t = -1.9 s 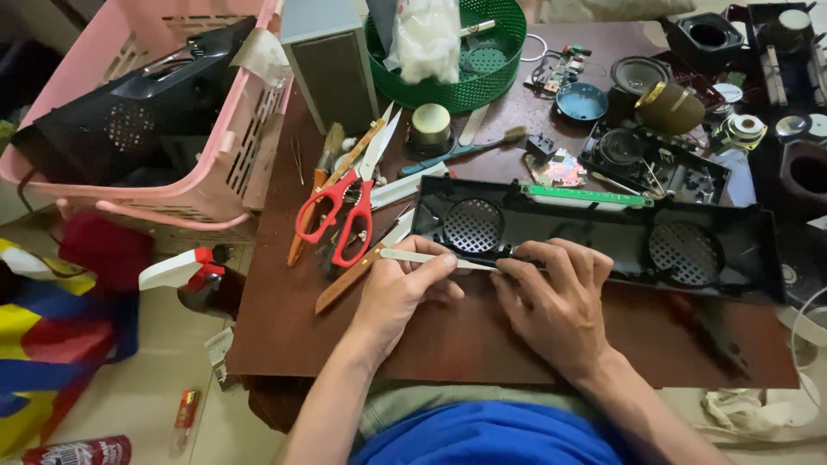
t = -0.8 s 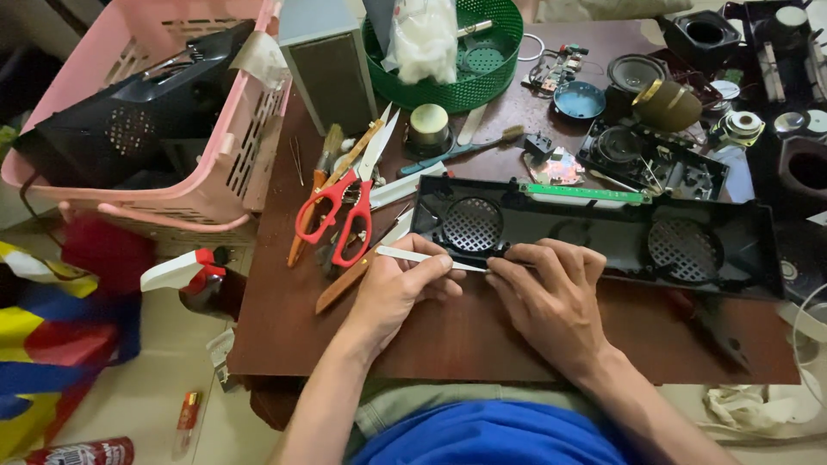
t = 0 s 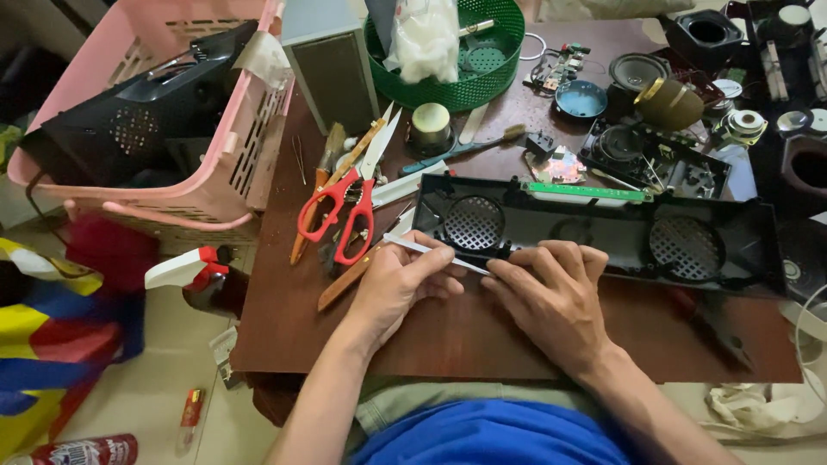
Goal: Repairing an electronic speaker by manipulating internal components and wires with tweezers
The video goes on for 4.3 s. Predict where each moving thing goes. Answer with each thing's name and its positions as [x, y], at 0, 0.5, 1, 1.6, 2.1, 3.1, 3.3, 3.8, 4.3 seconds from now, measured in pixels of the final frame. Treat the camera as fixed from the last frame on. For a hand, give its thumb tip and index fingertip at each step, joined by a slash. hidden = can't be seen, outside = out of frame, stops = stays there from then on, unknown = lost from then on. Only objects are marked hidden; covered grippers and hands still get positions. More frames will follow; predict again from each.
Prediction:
right hand: [491, 274]/[488, 262] [485, 279]/[485, 270] [488, 270]/[487, 260] [502, 265]/[489, 248] [502, 262]/[492, 252] [499, 270]/[491, 262] [499, 267]/[493, 260] [498, 267]/[494, 258] [484, 270]/[514, 227]

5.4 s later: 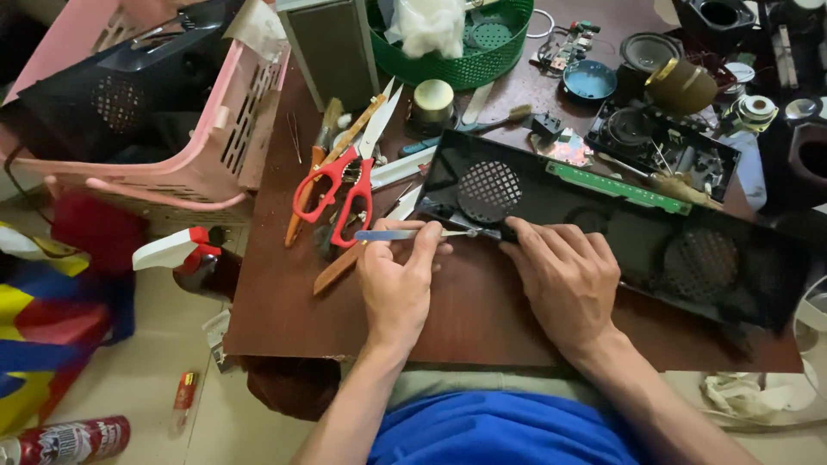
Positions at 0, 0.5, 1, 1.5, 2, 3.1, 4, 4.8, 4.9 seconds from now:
metal tweezers: [413, 234] [424, 233] [461, 250] hidden hidden [438, 221] [465, 215] [463, 217] [455, 214]
left hand: [438, 230]/[430, 236] [445, 221]/[440, 228] [486, 238]/[483, 243] [484, 239]/[483, 246] [494, 246]/[491, 253] [459, 215]/[457, 221] [488, 208]/[479, 205] [486, 210]/[484, 214] [472, 205]/[470, 209]
right hand: [508, 237]/[510, 219] [495, 237]/[499, 220] [498, 235]/[497, 223] [499, 241]/[496, 224] [500, 238]/[498, 221] [527, 233]/[535, 211] [520, 247]/[529, 230] stops

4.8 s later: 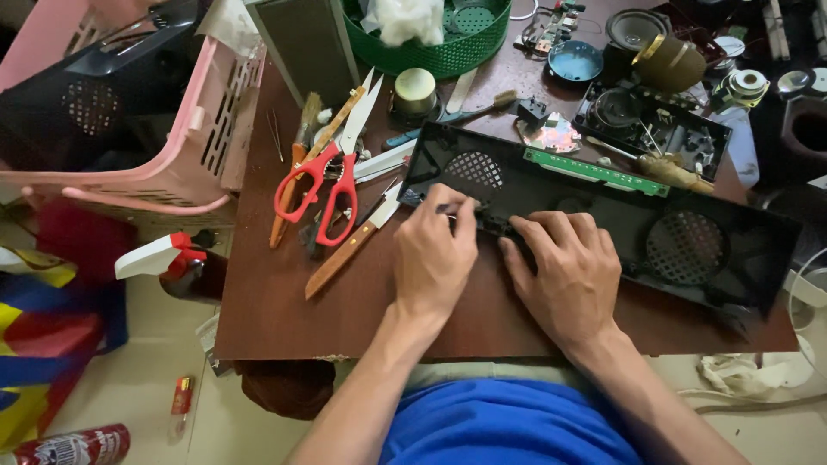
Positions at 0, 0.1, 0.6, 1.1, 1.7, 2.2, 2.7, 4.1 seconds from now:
metal tweezers: [448, 211] [440, 208] [441, 213] [398, 208] [433, 201] [434, 209] [431, 203] [438, 200]
left hand: [472, 202]/[470, 206] [457, 197]/[455, 202] [461, 209]/[455, 213] [430, 200]/[421, 200] [457, 208]/[457, 202] [453, 216]/[457, 215] [457, 209]/[457, 208] [472, 207]/[464, 200]
right hand: [506, 235]/[516, 219] [507, 235]/[517, 221] [498, 241]/[514, 221] [498, 257]/[527, 240] [473, 257]/[494, 243] [474, 259]/[498, 244] [470, 258]/[496, 243] [507, 224]/[496, 214]

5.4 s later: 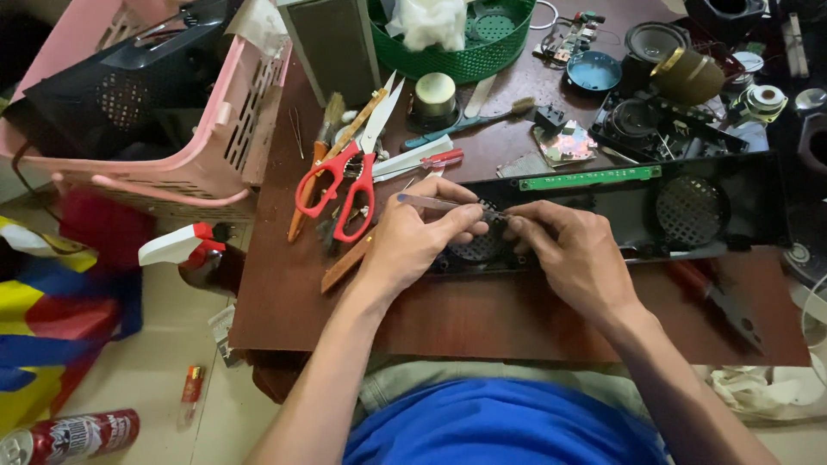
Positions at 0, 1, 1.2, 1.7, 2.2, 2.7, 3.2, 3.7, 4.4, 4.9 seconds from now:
metal tweezers: [448, 205] [454, 200] [456, 197] [458, 194] [459, 194] [465, 203] [482, 236] [467, 231] [471, 253] [460, 238]
left hand: [482, 209]/[476, 202] [475, 204]/[475, 198] [473, 202]/[474, 198] [476, 197]/[474, 196] [480, 203]/[480, 198] [484, 207]/[484, 202] [491, 240]/[497, 232] [474, 231]/[481, 223] [482, 253]/[489, 244] [472, 248]/[474, 240]

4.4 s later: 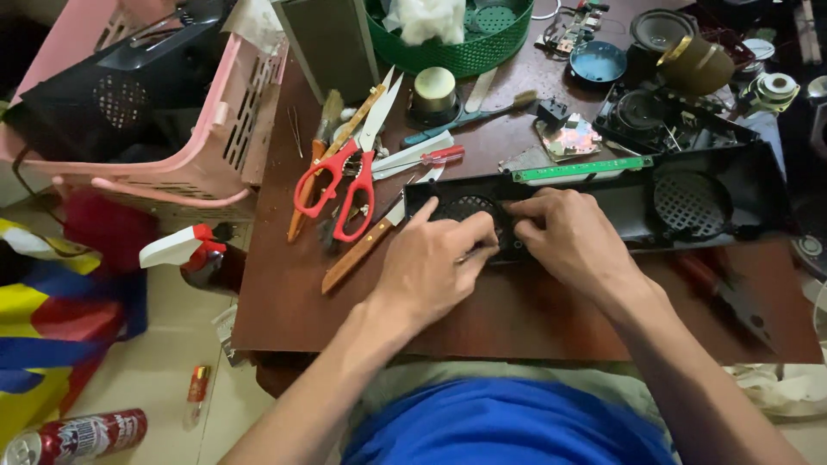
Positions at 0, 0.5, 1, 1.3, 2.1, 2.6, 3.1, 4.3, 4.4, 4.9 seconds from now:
metal tweezers: [470, 253] [458, 238] [465, 246] [449, 242] [433, 252] [439, 241] [438, 206] [444, 217] [441, 214] [446, 207]
left hand: [482, 253]/[488, 244] [471, 249]/[473, 240] [480, 252]/[478, 248] [462, 256]/[468, 248] [452, 266]/[453, 257] [459, 253]/[460, 245] [471, 211]/[461, 206] [479, 220]/[470, 214] [471, 217]/[465, 211] [463, 212]/[463, 208]
right hand: [524, 224]/[508, 213] [522, 227]/[506, 215] [519, 228]/[503, 216] [521, 227]/[505, 215] [520, 227]/[505, 215] [519, 227]/[504, 217] [508, 244]/[499, 207] [504, 232]/[500, 226] stops

